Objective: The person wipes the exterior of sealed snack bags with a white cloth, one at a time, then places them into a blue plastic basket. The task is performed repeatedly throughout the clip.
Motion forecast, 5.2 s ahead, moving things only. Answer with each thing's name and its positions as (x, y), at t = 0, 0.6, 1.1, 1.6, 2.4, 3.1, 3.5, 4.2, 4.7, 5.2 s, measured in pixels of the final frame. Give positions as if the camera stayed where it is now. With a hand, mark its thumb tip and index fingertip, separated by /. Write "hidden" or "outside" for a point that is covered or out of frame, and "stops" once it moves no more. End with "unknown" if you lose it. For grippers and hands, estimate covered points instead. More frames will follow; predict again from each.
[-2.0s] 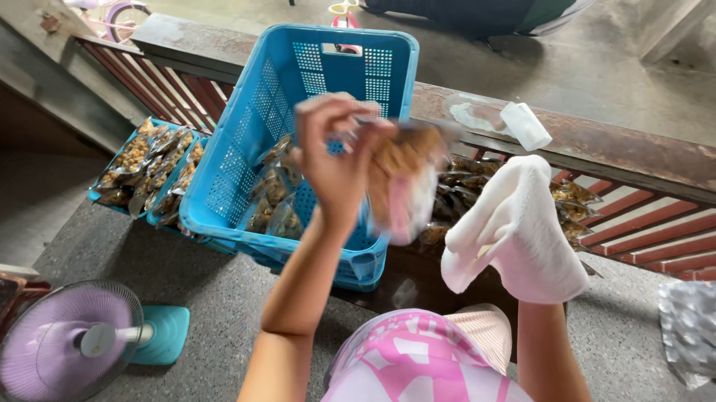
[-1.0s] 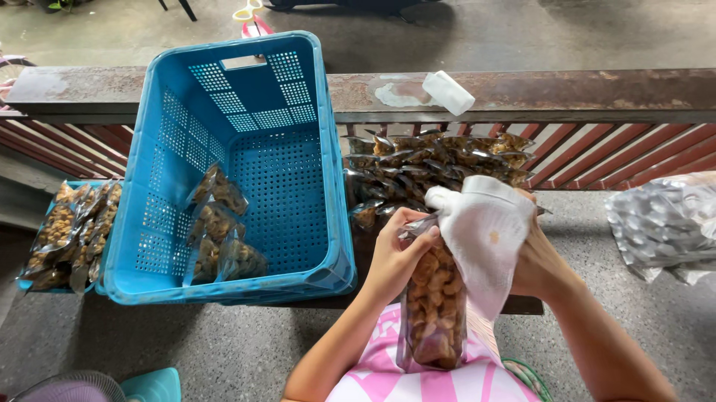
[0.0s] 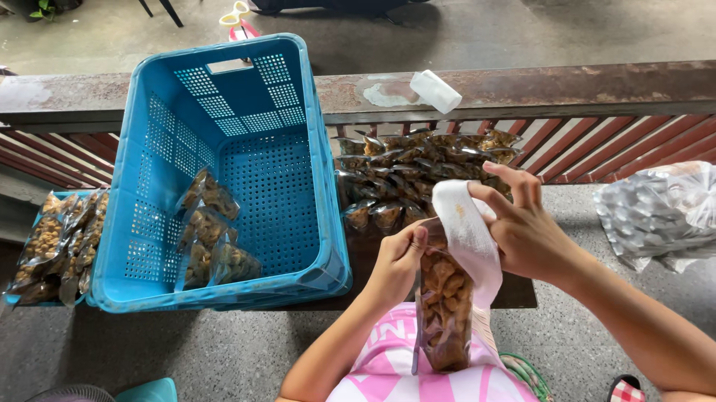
white cloth: (468, 232) (453, 235) (467, 232) (474, 248) (463, 223) (485, 282) (425, 243) (416, 190) (420, 202) (423, 215)
clear and silver snack bag: (444, 301) (444, 308) (451, 301) (453, 301) (453, 292) (434, 229) (415, 196) (394, 188) (390, 190) (391, 182)
left hand: (425, 231)/(442, 232) (429, 237)/(443, 239) (423, 238)/(426, 238) (434, 235)/(434, 231) (433, 219)/(431, 220) (400, 164)/(391, 155) (383, 179)/(415, 177) (384, 203)/(400, 182) (371, 215)/(398, 196) (393, 205)/(389, 181)
right hand: (467, 256)/(475, 227) (480, 242)/(487, 225) (485, 223)/(498, 215) (452, 240)/(450, 219) (474, 239)/(470, 219) (457, 233)/(431, 228) (424, 277)/(412, 247) (411, 222)/(404, 184) (415, 224)/(428, 177) (416, 231)/(446, 183)

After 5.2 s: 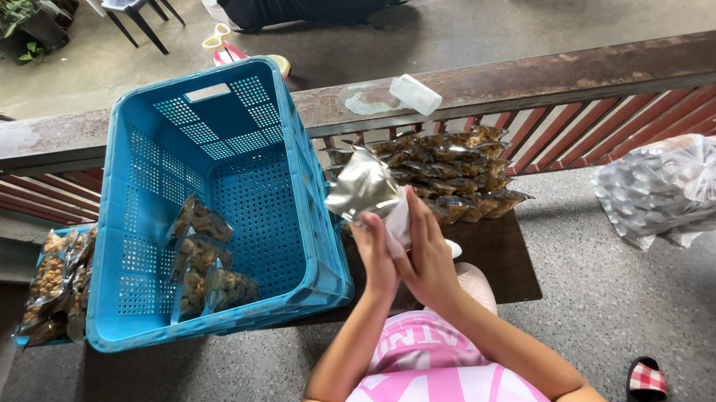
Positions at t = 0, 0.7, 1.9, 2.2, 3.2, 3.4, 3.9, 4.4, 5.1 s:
white cloth: (398, 226) (421, 245) (480, 183) (436, 239) (437, 282) (408, 269) (399, 256) (421, 235) (416, 254)
clear and silver snack bag: (365, 195) (365, 201) (441, 190) (420, 189) (390, 255) (371, 241) (349, 230) stops
left hand: (367, 220)/(365, 194) (333, 205)/(360, 187) (420, 213)/(417, 189) (386, 186)/(387, 171) (386, 268)/(381, 249) (377, 244)/(372, 231) (380, 242)/(384, 243) (402, 237)/(409, 224) (282, 213)/(276, 198)
right hand: (394, 242)/(417, 192) (404, 263)/(430, 209) (432, 221)/(459, 172) (420, 252)/(453, 205) (400, 258)/(396, 244) (381, 242)/(380, 228) (386, 233)/(387, 225) (438, 257)/(447, 247) (403, 258)/(404, 259)

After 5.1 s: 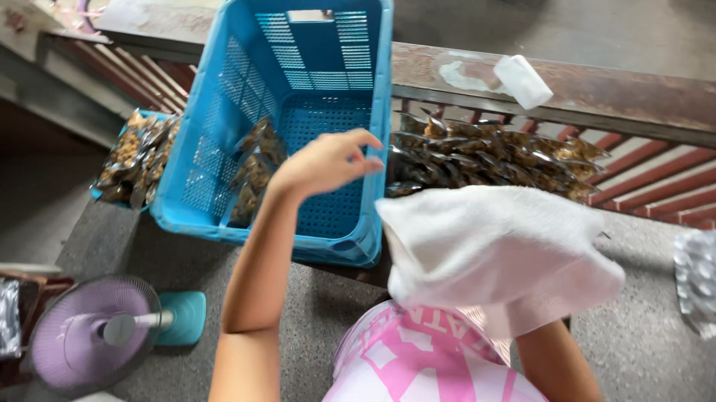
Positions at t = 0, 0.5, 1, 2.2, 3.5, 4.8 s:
white cloth: (492, 255) (398, 260) (424, 253) (556, 311) (514, 272) (525, 267)
clear and silver snack bag: (263, 142) (264, 139) (265, 105) (475, 292) (465, 312) (469, 305)
left hand: (372, 166)/(369, 149) (244, 142)/(241, 137) (252, 81)/(249, 86) (532, 235)/(520, 234) (500, 239)/(516, 231) (506, 233)/(522, 227)
right hand: (479, 253)/(476, 254) (337, 230)/(351, 218) (379, 238)/(394, 225) (581, 287)/(574, 273) (520, 267)/(526, 237) (517, 271)/(531, 246)

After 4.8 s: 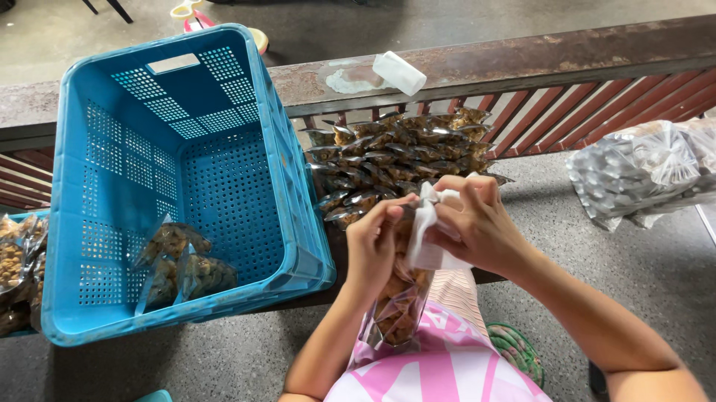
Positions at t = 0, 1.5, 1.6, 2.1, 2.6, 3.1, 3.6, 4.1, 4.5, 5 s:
white cloth: (432, 232) (423, 220) (431, 219) (460, 232) (393, 283) (417, 240) (423, 191) (414, 200) (433, 180) (444, 233)
clear and silver snack bag: (401, 285) (414, 290) (410, 284) (414, 260) (429, 249) (384, 197) (383, 206) (369, 176) (387, 184) (374, 192)
left hand: (403, 208)/(415, 198) (402, 239)/(409, 220) (396, 232)/(400, 223) (379, 197)/(382, 203) (397, 197)/(398, 186) (352, 197)/(385, 187) (365, 232)/(388, 193) (366, 204)/(368, 182) (380, 203)/(399, 185) (323, 181)/(348, 171)
right hand: (428, 238)/(430, 212) (431, 239)/(426, 220) (437, 240)/(434, 221) (461, 223)/(446, 223) (455, 231)/(424, 226) (408, 276)/(390, 253) (399, 211)/(399, 170) (393, 229)/(416, 186) (405, 217)/(424, 168) (431, 236)/(428, 204)

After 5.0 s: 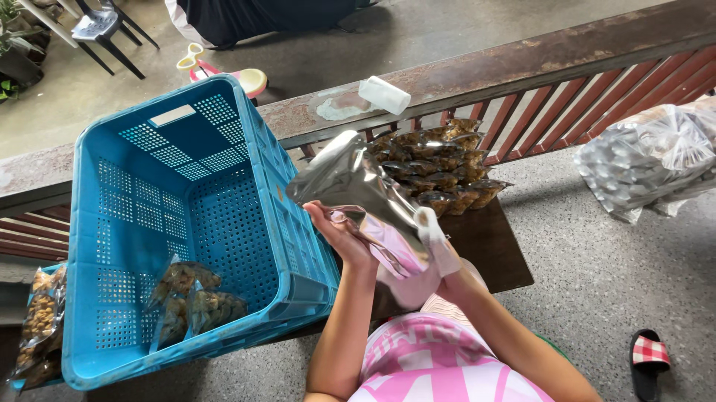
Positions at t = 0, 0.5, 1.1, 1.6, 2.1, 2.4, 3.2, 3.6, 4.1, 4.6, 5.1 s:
white cloth: (436, 246) (421, 239) (405, 256) (458, 285) (471, 284) (458, 263) (460, 249) (402, 219) (275, 235) (166, 239) (193, 218)
clear and silver snack bag: (364, 212) (373, 199) (362, 204) (447, 242) (492, 223) (488, 207) (488, 199) stops
clear and silver snack bag: (185, 279) (185, 279) (185, 279) (185, 279) (185, 279) (185, 279) (185, 279) (185, 279) (185, 279) (179, 272) (133, 222)
left hand: (310, 207)/(335, 195) (326, 218)/(374, 193) (306, 219)/(347, 181) (444, 223)/(453, 199) (471, 221)/(479, 208) (476, 215)/(483, 210) (457, 242)/(453, 228) (383, 222)/(392, 212) (186, 201)/(196, 197) (151, 279)/(148, 274) (91, 229)/(83, 233)
right hand: (423, 250)/(419, 218) (396, 282)/(381, 248) (390, 277)/(416, 227) (459, 258)/(459, 228) (482, 220)/(493, 211) (485, 199)/(497, 190) (460, 226)/(454, 227) (409, 245)/(405, 216) (221, 267)/(215, 261) (116, 218)/(110, 222) (151, 206)/(146, 193)

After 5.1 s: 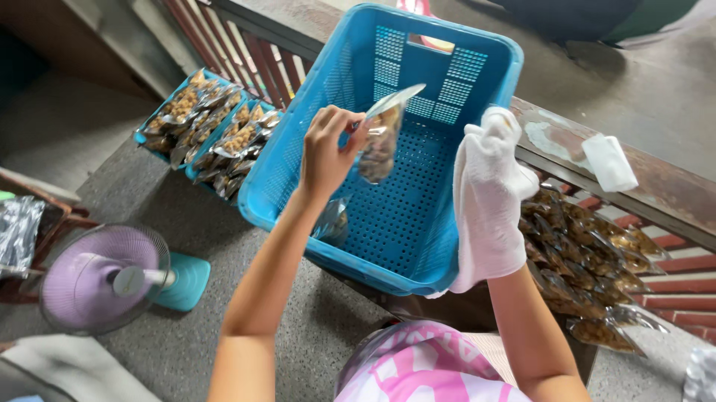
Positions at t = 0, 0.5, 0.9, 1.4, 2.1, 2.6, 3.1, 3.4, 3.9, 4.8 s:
white cloth: (489, 201) (647, 380) outside outside outside outside outside outside outside outside
clear and silver snack bag: (383, 136) (534, 328) (535, 353) (539, 373) (539, 383) (544, 356) (560, 371) (527, 380) (537, 363) (532, 346)
left hand: (368, 126)/(360, 125) (613, 284)/(596, 272) (640, 340)/(628, 320) (642, 373)/(675, 364) (678, 387)/outside (659, 350)/(705, 363) (648, 360)/(669, 366) (650, 384)/(677, 386) (639, 349)/(656, 355) (642, 317)/(634, 318)
right hand: (461, 160)/(466, 146) (616, 341)/(624, 336) outside (647, 386)/(669, 369) outside outside outside outside/(700, 400) outside outside/(682, 394)

